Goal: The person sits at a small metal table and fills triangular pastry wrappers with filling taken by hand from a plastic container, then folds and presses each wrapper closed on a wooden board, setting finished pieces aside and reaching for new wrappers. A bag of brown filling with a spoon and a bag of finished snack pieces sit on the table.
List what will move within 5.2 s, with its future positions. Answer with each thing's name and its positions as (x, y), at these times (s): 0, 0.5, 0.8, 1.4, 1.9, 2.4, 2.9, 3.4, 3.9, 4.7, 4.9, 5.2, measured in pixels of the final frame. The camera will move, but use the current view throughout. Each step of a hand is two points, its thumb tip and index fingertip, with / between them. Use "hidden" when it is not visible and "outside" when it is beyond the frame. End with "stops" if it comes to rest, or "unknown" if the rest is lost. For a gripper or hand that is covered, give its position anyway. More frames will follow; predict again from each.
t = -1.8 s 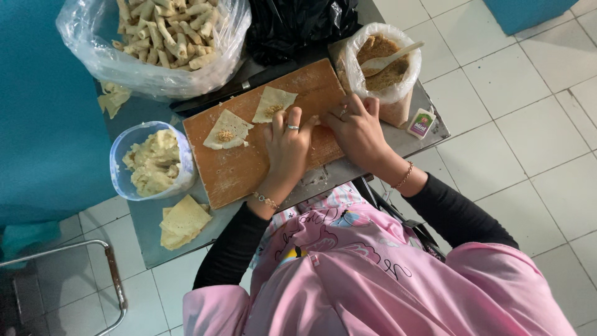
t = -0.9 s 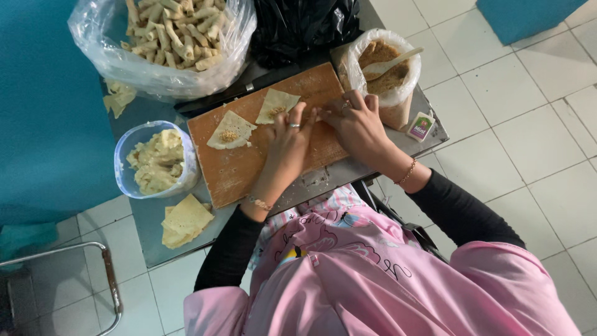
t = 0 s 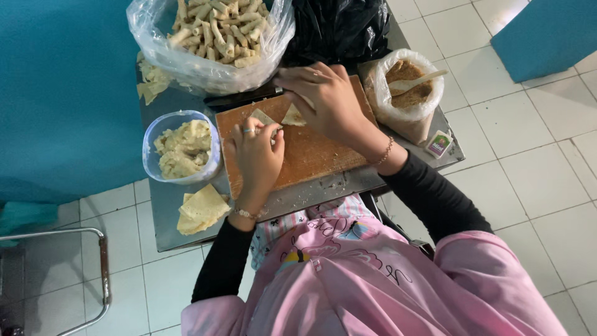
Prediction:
pastry wrapper with brown filling: (293, 116) (293, 116) (303, 110) (328, 152) (331, 157) (331, 155) stops
left hand: (281, 133)/(277, 130) (277, 123)/(276, 119) (291, 121)/(284, 120) (307, 161)/(293, 157) (319, 170)/(308, 165) (319, 169)/(315, 152) (333, 163)/(330, 156) (335, 172)/(328, 165) (328, 180)/(326, 160) (328, 169)/(321, 165) (327, 174)/(319, 167) (324, 171)/(321, 157)
right hand: (291, 95)/(282, 83) (313, 108)/(323, 100) (318, 105)/(324, 93) (346, 153)/(354, 139) (348, 161)/(354, 143) (343, 163)/(346, 138) (342, 167)/(346, 141) (341, 165)/(351, 145) (340, 170)/(340, 153) (342, 168)/(341, 163) stops

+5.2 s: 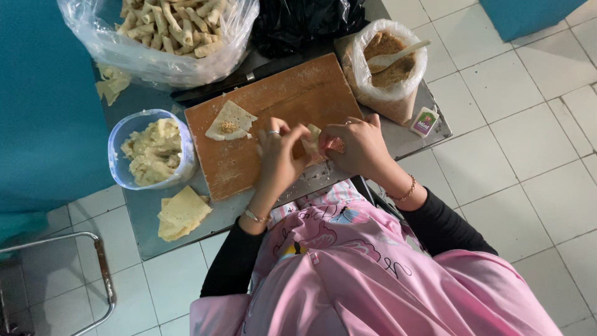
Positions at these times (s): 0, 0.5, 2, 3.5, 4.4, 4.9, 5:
pastry wrapper with brown filling: (312, 139) (313, 138) (314, 131) (314, 129) (313, 121) stops
left hand: (312, 157)/(307, 142) (302, 165)/(301, 161) (305, 142)/(308, 137) (309, 135)/(311, 128) (300, 131)/(306, 117) (300, 142)/(307, 117) (296, 134)/(301, 111)
right hand: (327, 153)/(326, 150) (326, 153)/(324, 149) (322, 145)/(322, 139) (322, 142)/(323, 133) (329, 127)/(318, 116) (328, 132)/(317, 114) (325, 120)/(317, 110)

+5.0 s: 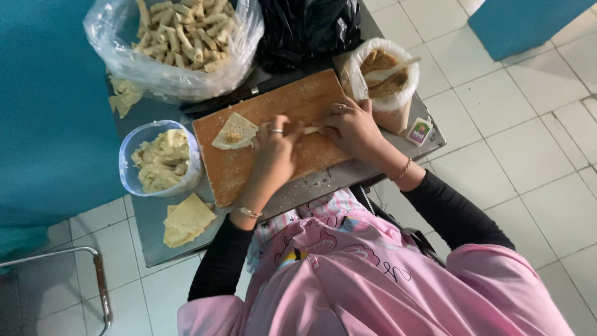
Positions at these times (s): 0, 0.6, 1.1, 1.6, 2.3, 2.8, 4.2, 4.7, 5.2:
pastry wrapper with brown filling: (312, 130) (271, 117) hidden hidden hidden hidden hidden hidden hidden
pastry wrapper with brown filling: (234, 133) (234, 133) (242, 131) (243, 131) (284, 146) (303, 162) (296, 160) stops
left hand: (296, 146)/(302, 124) (225, 146)/(211, 134) (231, 143)/(223, 143) (220, 146)/(221, 140) (269, 152)/(266, 154) (291, 170)/(286, 171) (303, 183)/(297, 169) (295, 182)/(294, 171) (296, 171)/(295, 166)
right hand: (324, 133)/(316, 123) (279, 109)/(278, 107) (259, 124)/(264, 119) (260, 123)/(261, 113) (303, 136)/(301, 114) (317, 163)/(322, 135) (308, 171)/(306, 151) (308, 185)/(295, 156) (310, 170)/(307, 164)

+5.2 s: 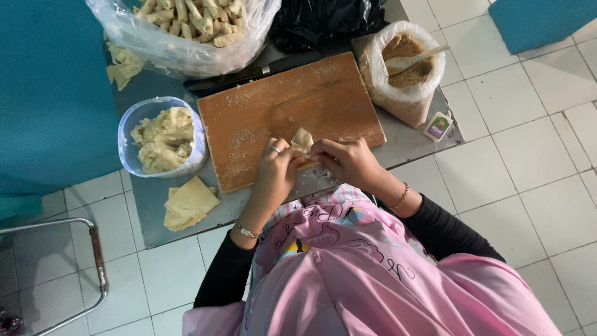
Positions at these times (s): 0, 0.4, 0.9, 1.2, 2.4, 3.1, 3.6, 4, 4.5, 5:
pastry wrapper with brown filling: (302, 145) (301, 143) (299, 145) (301, 144) (299, 139) (301, 137) (301, 133) (300, 132) (298, 127) (301, 126)
left hand: (302, 158)/(301, 153) (300, 155)/(286, 146) (296, 163)/(301, 154) (301, 164)/(297, 157) (287, 155)/(290, 146) (292, 146)/(293, 141) (292, 143)/(297, 130) (300, 138)/(294, 132) (294, 126)/(285, 126) (290, 137)/(298, 121)
right hand: (317, 158)/(314, 151) (312, 155)/(310, 151) (313, 157)/(312, 149) (314, 161)/(307, 154) (310, 152)/(301, 147) (311, 149)/(307, 143) (314, 140)/(307, 135) (308, 139)/(310, 130) (309, 128)/(309, 124) (311, 131)/(307, 123)

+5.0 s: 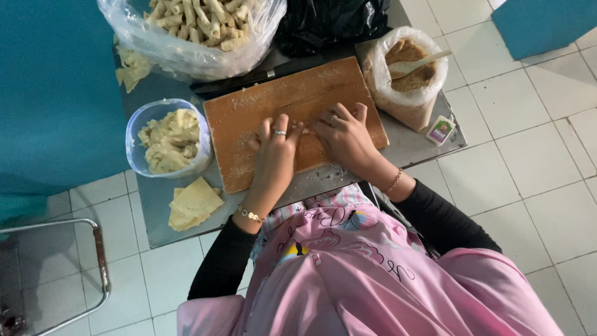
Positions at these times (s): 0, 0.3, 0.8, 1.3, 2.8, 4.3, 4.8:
pastry wrapper with brown filling: (304, 129) (305, 129) (314, 138) hidden hidden hidden hidden
single triangular pastry wrapper: hidden hidden hidden hidden (298, 169) (350, 125) (350, 125)
single triangular pastry wrapper: hidden hidden hidden hidden (281, 174) (293, 146) (299, 139)
left hand: (293, 140)/(301, 124) (291, 148)/(300, 124) (226, 175)/(218, 158) (207, 207)/(185, 192) (270, 173)/(262, 169) (201, 200)/(178, 195) (198, 209)/(178, 211)
right hand: (314, 134)/(310, 126) (318, 138)/(310, 129) (316, 117)/(310, 114) (287, 93)/(274, 43) (309, 159)/(306, 156) (309, 146)/(307, 125) (324, 135)/(325, 119)

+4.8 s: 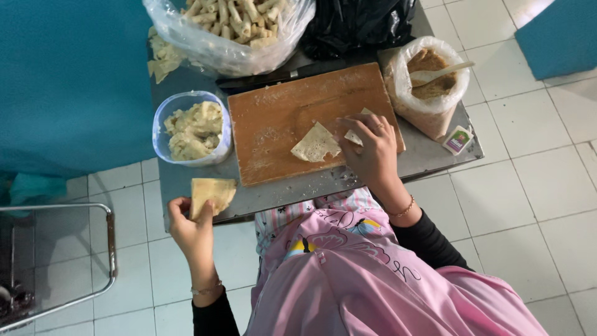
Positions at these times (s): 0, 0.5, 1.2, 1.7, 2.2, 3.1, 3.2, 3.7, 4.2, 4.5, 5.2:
stack of triangular pastry wrappers: (212, 197) (281, 170) (311, 169) (311, 177) (298, 169) (217, 173) (218, 173) (268, 156) (304, 157) (309, 162) (308, 171)
single triangular pastry wrapper: hidden hidden hidden (326, 157) (341, 129) (263, 159) stops
left hand: (211, 201)/(191, 201) (288, 182)/(268, 162) (307, 182)/(299, 159) (310, 172)/(298, 156) (294, 169)/(282, 157) (208, 174)/(188, 170) (211, 175)/(188, 169) (259, 162)/(244, 152) (307, 172)/(293, 155) stops
right hand: (339, 137)/(342, 122) (293, 196)/(294, 177) (325, 174)/(319, 165) (331, 152)/(327, 155) (365, 121)/(356, 124) (286, 174)/(280, 161) (311, 167)/(307, 151) (338, 159)/(329, 156) (317, 173)/(317, 157) (322, 169)/(321, 164) (322, 177)/(320, 171)

